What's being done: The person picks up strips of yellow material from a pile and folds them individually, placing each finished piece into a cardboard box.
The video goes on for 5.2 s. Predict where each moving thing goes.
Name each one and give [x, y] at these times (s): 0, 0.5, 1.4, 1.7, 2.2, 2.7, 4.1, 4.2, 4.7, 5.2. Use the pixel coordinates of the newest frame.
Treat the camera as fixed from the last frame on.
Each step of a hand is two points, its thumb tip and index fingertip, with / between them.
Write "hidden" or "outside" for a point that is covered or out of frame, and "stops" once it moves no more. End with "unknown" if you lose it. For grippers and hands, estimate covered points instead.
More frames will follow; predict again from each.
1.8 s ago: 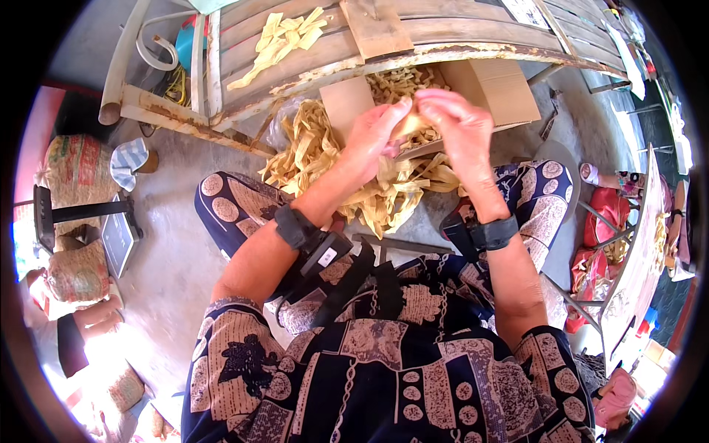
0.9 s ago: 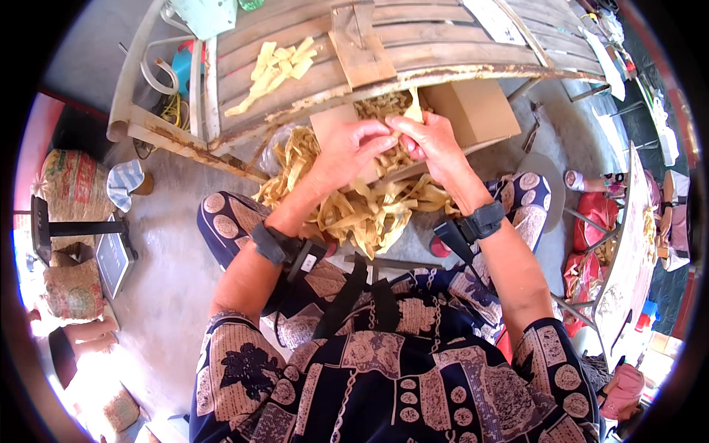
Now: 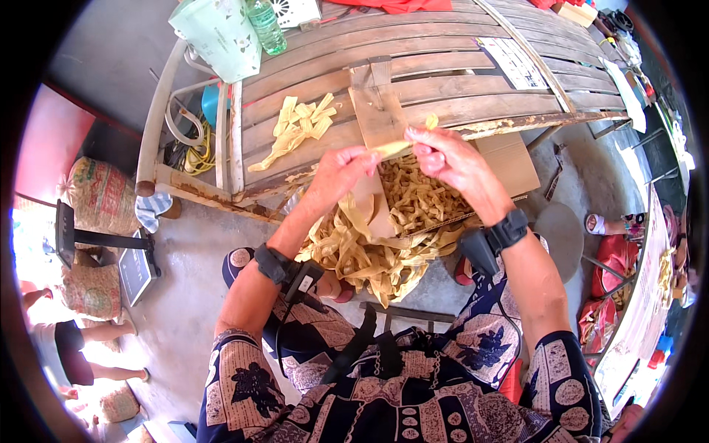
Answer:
long yellow strip: [390, 148] [372, 91] [401, 136] [408, 171] [405, 140] [405, 146] [398, 148] [399, 140] [372, 89] [385, 121]
left hand: [375, 157]/[373, 174] [364, 96]/[364, 106] [398, 149]/[393, 146] [401, 179]/[399, 166] [385, 142]/[393, 162] [392, 140]/[403, 148] [392, 153]/[392, 167] [388, 145]/[387, 160] [361, 92]/[363, 103] [384, 136]/[382, 137]
right hand: [413, 130]/[414, 140] [397, 79]/[397, 88] [401, 123]/[403, 125] [415, 138]/[419, 142] [397, 153]/[378, 149] [405, 146]/[400, 129] [407, 141]/[404, 141] [417, 128]/[414, 132] [392, 79]/[393, 84] [416, 124]/[416, 112]

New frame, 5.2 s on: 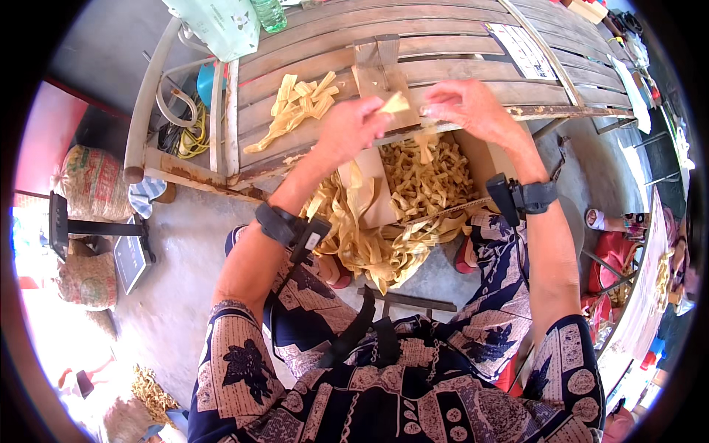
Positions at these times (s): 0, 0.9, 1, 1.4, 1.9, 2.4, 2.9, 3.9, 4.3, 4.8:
long yellow strip: [391, 105] [409, 161] [408, 163] [424, 119] [406, 147] [403, 130] [397, 132] [392, 88] [381, 72] [403, 125]
left hand: [389, 121]/[387, 121] [387, 151]/[387, 147] [388, 142]/[389, 147] [390, 116]/[402, 135] [418, 148]/[431, 168] [404, 122]/[403, 129] [394, 114]/[398, 120] [384, 95]/[382, 108] [375, 75]/[374, 85] [412, 133]/[406, 120]
right hand: [425, 110]/[424, 97] [412, 160]/[412, 172] [402, 170]/[398, 187] [437, 109]/[389, 122] [404, 152]/[396, 135] [406, 134]/[411, 141] [411, 122]/[407, 124] [414, 77]/[413, 86] [401, 67]/[401, 77] [416, 119]/[413, 120]

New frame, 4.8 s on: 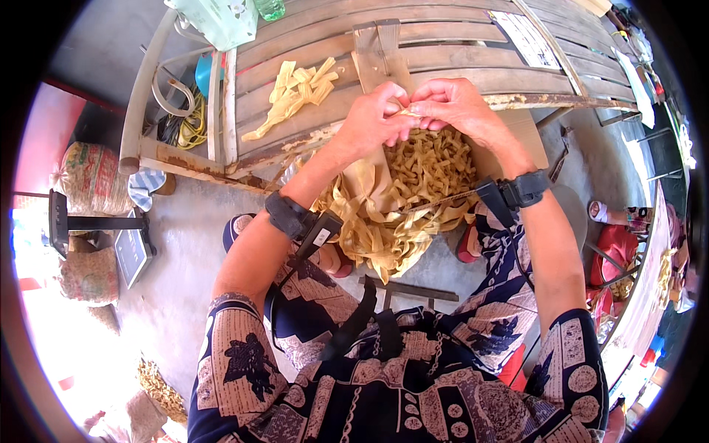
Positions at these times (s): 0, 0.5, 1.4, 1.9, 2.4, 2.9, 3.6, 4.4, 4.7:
long yellow strip: [403, 111] [428, 128] [413, 130] [414, 114] [403, 123] [417, 104] [406, 118] [382, 65] [377, 53]
left hand: [413, 119]/[406, 106] [402, 135]/[411, 126] [420, 148]/[442, 170] [398, 105]/[409, 113] [411, 122]/[403, 114] [408, 98]/[412, 115] [400, 127]/[407, 141] [371, 65]/[378, 74] [367, 52]/[371, 58]
right hand: [417, 105]/[414, 106] [430, 86]/[424, 92] [406, 128]/[388, 119] [410, 124]/[415, 112] [405, 129]/[407, 129] [447, 71]/[437, 59] [413, 113]/[408, 116] [409, 50]/[405, 56] [401, 44]/[398, 51]

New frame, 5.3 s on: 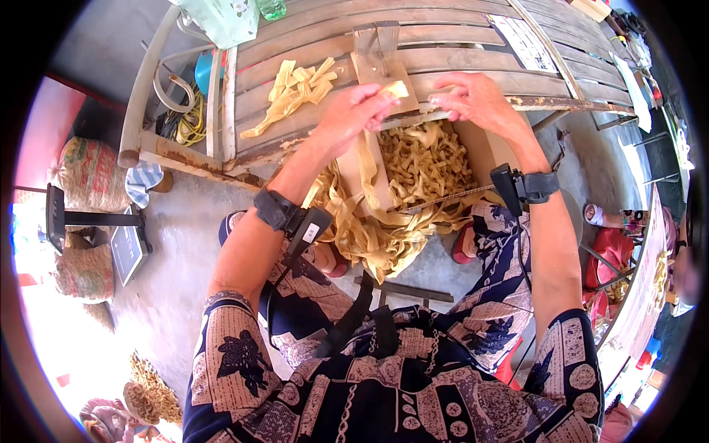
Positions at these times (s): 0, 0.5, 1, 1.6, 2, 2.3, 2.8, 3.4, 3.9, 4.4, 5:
long yellow strip: [390, 93] [409, 117] [405, 139] [409, 129] [406, 111] [401, 123] [388, 141] [388, 142] [403, 107] [401, 125] [376, 49]
left hand: [390, 95]/[395, 104] [389, 124]/[391, 122] [392, 137]/[392, 122] [416, 131]/[428, 153] [395, 102]/[407, 111] [409, 117]/[405, 124] [397, 126]/[400, 118] [394, 121]/[405, 122] [390, 123]/[398, 136] [392, 128]/[396, 145] [360, 48]/[366, 57]
right hand: [435, 98]/[433, 89] [452, 93]/[439, 83] [403, 152]/[400, 160] [408, 132]/[393, 119] [411, 114]/[416, 113] [408, 124]/[408, 120] [405, 139]/[405, 134] [402, 130]/[399, 129] [476, 60]/[458, 64] [406, 115]/[407, 118] [407, 44]/[407, 49]

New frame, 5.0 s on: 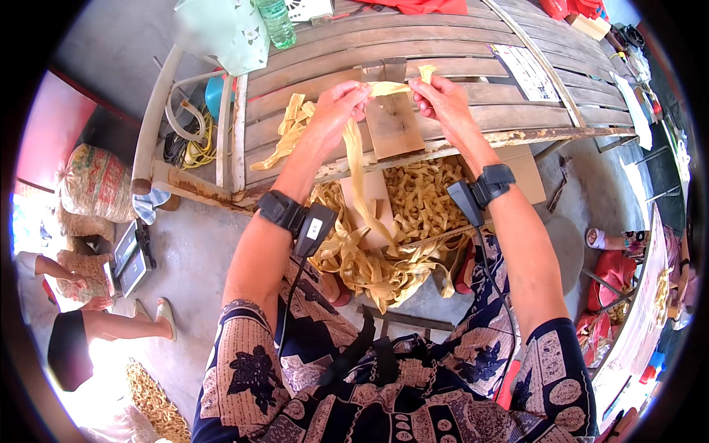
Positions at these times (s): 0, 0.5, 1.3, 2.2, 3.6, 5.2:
long yellow strip: [382, 89] [357, 107] [412, 150] [411, 174] [415, 148] [370, 106]
left hand: [367, 88]/[373, 96] [355, 103]/[357, 111] [406, 157]/[407, 152] [417, 179]/[429, 197] [405, 158]/[409, 173] [364, 113]/[366, 125]
right hand: [412, 83]/[412, 88] [415, 95]/[421, 103] [445, 122]/[432, 119] [406, 182]/[398, 165] [425, 137]/[420, 127] [425, 110]/[430, 118]

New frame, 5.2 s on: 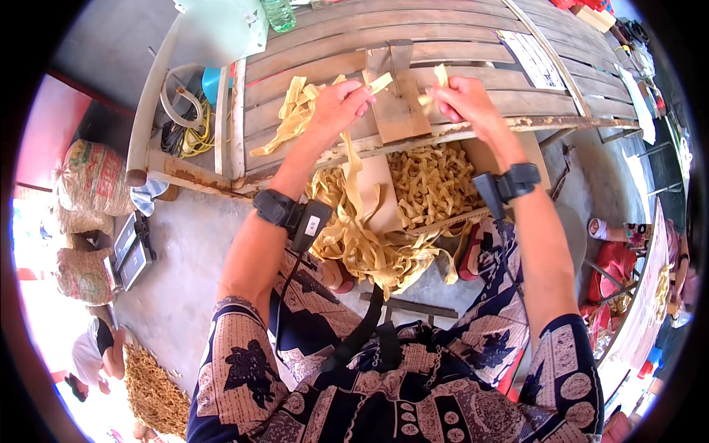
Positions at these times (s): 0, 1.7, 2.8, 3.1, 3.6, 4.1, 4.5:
long yellow strip: [374, 86] [419, 155] [408, 150] [434, 121] [425, 136] [422, 140] [389, 74]
left hand: [368, 94]/[370, 106] [438, 165]/[443, 182] [411, 133]/[412, 131] [425, 132]/[431, 141] [409, 150]/[408, 164] [401, 147]/[400, 157] [373, 76]/[372, 89]
right hand: [431, 91]/[436, 99] [415, 165]/[412, 152] [421, 139]/[415, 134] [454, 96]/[446, 94] [421, 142]/[418, 138] [450, 118]/[458, 130] [418, 67]/[416, 70]

